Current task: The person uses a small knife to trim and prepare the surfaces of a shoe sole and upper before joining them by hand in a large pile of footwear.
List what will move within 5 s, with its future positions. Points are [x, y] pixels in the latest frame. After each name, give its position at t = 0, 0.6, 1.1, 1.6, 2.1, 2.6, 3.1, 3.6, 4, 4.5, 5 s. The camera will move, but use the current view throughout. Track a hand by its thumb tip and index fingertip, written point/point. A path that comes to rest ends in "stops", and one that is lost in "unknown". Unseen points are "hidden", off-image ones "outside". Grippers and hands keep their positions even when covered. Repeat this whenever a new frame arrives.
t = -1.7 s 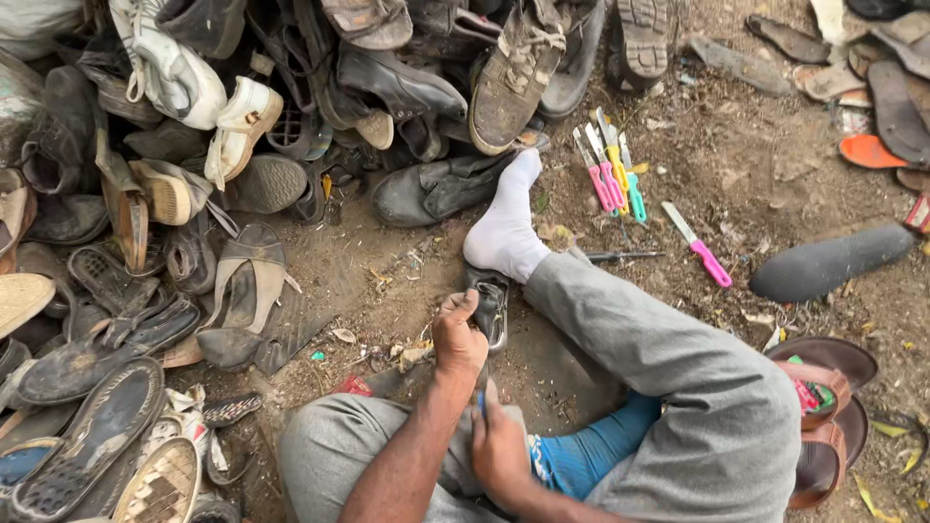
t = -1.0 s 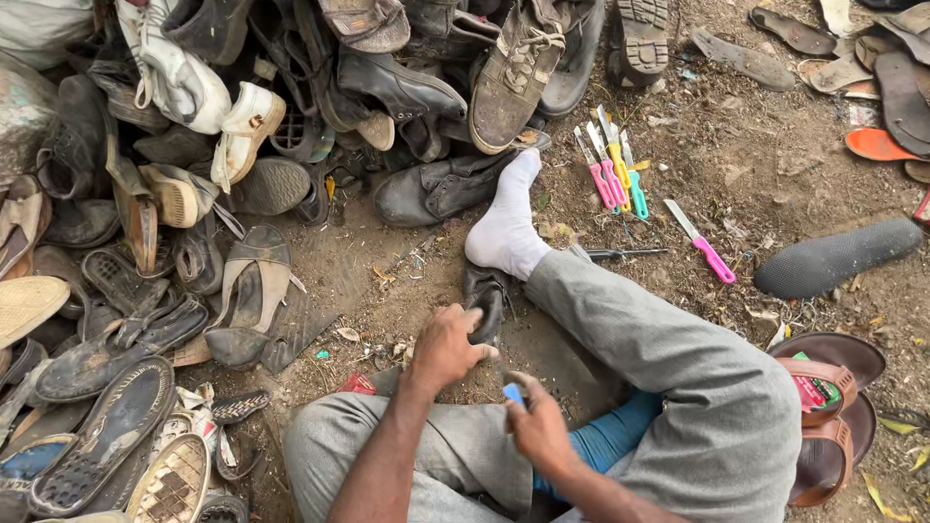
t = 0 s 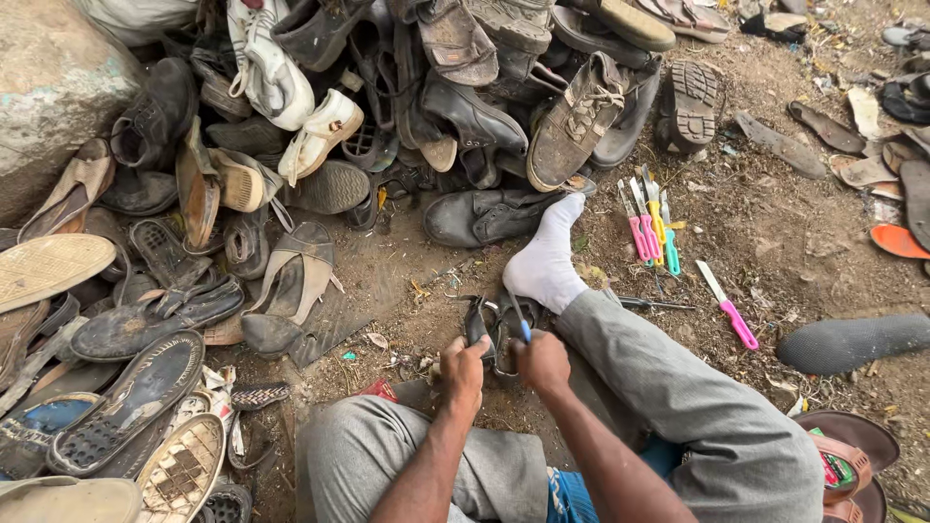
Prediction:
small blue-handled knife: [520, 320] hidden hidden [550, 329] [553, 317] [690, 266] [627, 271] [526, 340] [514, 328] [498, 323] [497, 356]
black leather shoe upper: [497, 325] [510, 324] [530, 346] [521, 360] [497, 329] [514, 334] [451, 304] [446, 305] [449, 303] [454, 295] [441, 304]
dark brown insole: hidden hidden hidden hidden [536, 339] [870, 152] stops
left hand: [485, 336]/[489, 341] [508, 365]/[493, 352] [505, 384]/[507, 374] [502, 392]/[498, 380] [486, 364]/[480, 349] [506, 375]/[502, 383] [508, 306]/[507, 314] [508, 306]/[498, 307] [507, 302]/[498, 304] [492, 284]/[488, 286] [463, 286]/[459, 285]
right hand: [515, 341]/[524, 346] [526, 341]/[532, 340] [540, 352]/[541, 355] [549, 357]/[551, 365] [566, 344]/[568, 351] [684, 275]/[680, 281] [627, 299]/[620, 309] [530, 353]/[527, 356] [513, 335]/[511, 339] [497, 331]/[492, 334] [495, 354]/[493, 351]

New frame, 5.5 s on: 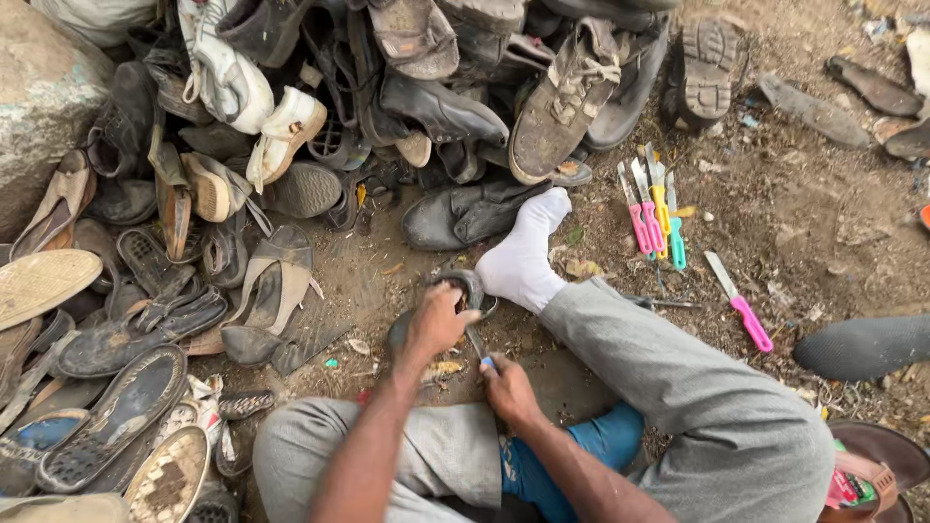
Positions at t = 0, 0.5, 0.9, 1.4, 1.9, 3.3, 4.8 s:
small blue-handled knife: [481, 352] [486, 344] [493, 331] [488, 342] [468, 366] [468, 326] [484, 348]
black leather shoe upper: [440, 302] [452, 306] [452, 301] [454, 298] [445, 298] [424, 309] [307, 379]
left hand: [465, 306]/[458, 300] [460, 336]/[460, 312] [483, 312]/[475, 305] [468, 305]/[467, 305] [445, 300]/[448, 300] [441, 338]/[422, 317] [324, 377]/[323, 391]
right hand: [484, 363]/[483, 359] [487, 354]/[485, 352] [495, 337]/[494, 333] [488, 350]/[490, 352] [469, 375]/[474, 380] [470, 350]/[467, 334] [476, 389]/[478, 363]

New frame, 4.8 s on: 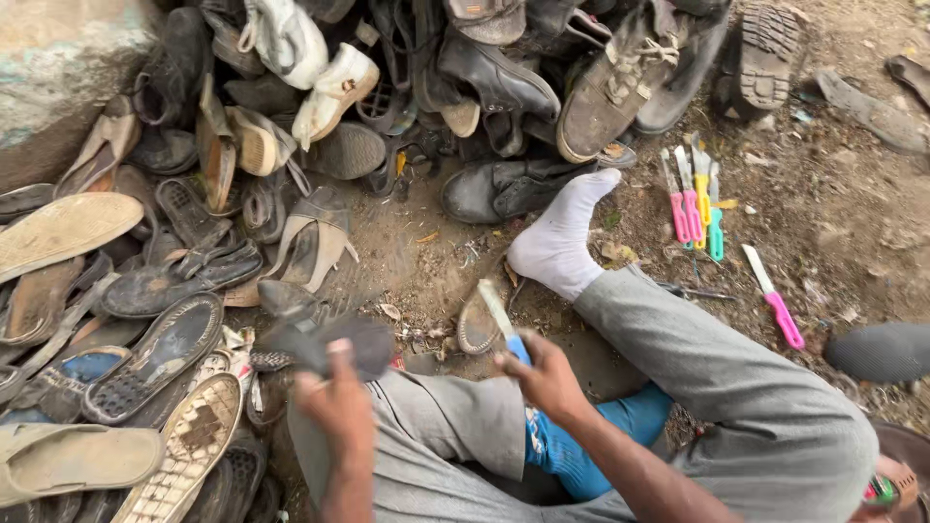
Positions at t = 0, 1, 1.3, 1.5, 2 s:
small blue-handled knife: [504, 324] [582, 293] [582, 285] [560, 279] [563, 279]
brown shoe sole: [485, 311] [480, 295] [484, 290] [484, 290] [154, 354]
left hand: [348, 344]/[346, 359] [462, 311]/[467, 323] [389, 316]/[402, 318] [468, 297]/[448, 308] [170, 387]/[168, 370]
right hand: [496, 363]/[498, 339] [575, 307]/[582, 289] [575, 306]/[580, 286] [555, 302]/[561, 281] [557, 303]/[563, 279]

